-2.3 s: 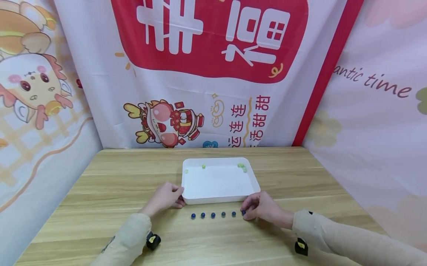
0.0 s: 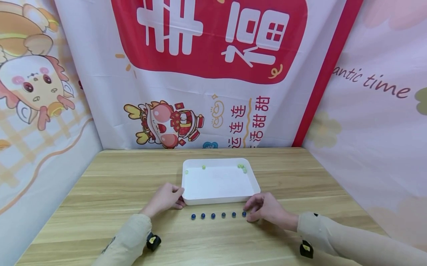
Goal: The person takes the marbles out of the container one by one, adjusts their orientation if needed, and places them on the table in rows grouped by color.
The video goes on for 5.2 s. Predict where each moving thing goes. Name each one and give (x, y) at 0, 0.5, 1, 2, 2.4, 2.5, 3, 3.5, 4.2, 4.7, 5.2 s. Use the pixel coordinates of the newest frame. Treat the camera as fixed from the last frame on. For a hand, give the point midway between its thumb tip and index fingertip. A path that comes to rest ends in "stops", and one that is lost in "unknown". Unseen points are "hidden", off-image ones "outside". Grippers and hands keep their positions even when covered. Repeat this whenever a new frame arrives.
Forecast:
yellow-green glass marble: (187, 172) (187, 172) (187, 172) (187, 172) (187, 172) (187, 172) (187, 172) (187, 172) (187, 173) (190, 171) (200, 166)
right hand: (243, 212) (245, 212) (246, 200) (204, 159) (192, 160) (192, 160) (187, 165) (185, 168) (183, 173) (187, 171) (196, 164)

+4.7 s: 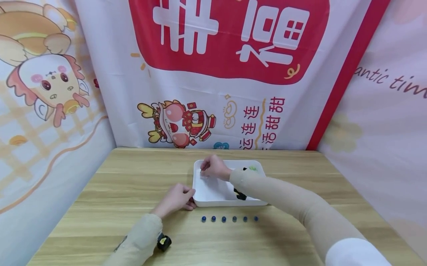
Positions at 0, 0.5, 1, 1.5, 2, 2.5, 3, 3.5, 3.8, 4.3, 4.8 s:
yellow-green glass marble: (202, 171) (212, 167) (228, 164) (234, 170) (231, 182) (219, 199) (207, 218) (205, 229) (204, 232) stops
right hand: (198, 171) (207, 165) (223, 164) (229, 170) (227, 182) (215, 199) (204, 219) (202, 229) (200, 231) stops

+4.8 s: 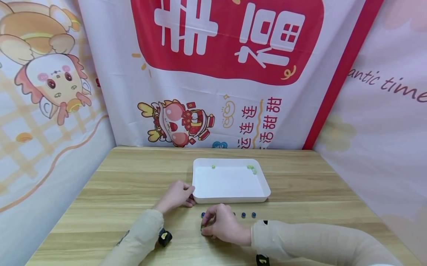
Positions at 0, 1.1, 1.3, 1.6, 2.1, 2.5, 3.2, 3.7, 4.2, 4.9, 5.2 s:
right hand: (199, 228) (200, 226) (200, 227) (200, 227) (201, 228) (203, 223) (219, 174) (219, 155) (215, 153) (212, 159) (213, 160)

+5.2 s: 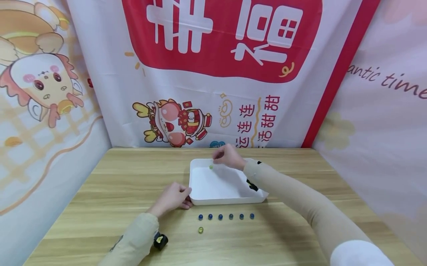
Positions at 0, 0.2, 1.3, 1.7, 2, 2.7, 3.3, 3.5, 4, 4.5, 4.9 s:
yellow-green glass marble: (211, 167) (211, 167) (211, 169) (214, 168) (217, 164) (226, 160) (231, 169) (227, 173) (222, 184) (221, 195) (225, 205)
right hand: (209, 160) (210, 163) (208, 170) (210, 168) (213, 163) (221, 158) (226, 168) (223, 171) (218, 183) (218, 193) (220, 203)

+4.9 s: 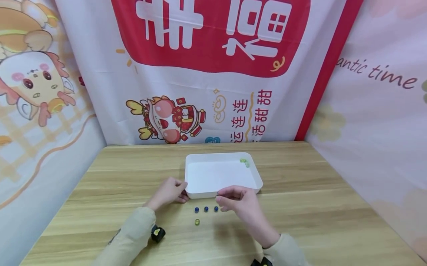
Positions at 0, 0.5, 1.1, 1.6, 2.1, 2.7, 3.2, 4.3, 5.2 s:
yellow-green glass marble: (217, 197) (215, 206) (210, 215) (209, 219) (205, 221) stops
right hand: (214, 195) (212, 205) (207, 216) (205, 221) stops

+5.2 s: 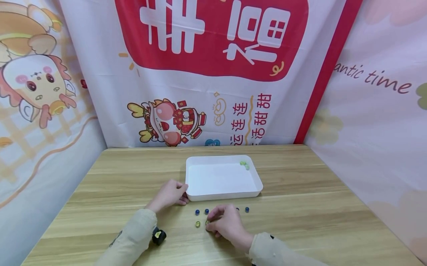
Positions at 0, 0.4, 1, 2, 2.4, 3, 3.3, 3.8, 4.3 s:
right hand: (204, 223) (205, 223) (204, 224) (204, 224) (205, 224) (217, 213) (231, 193) (251, 164) (246, 165)

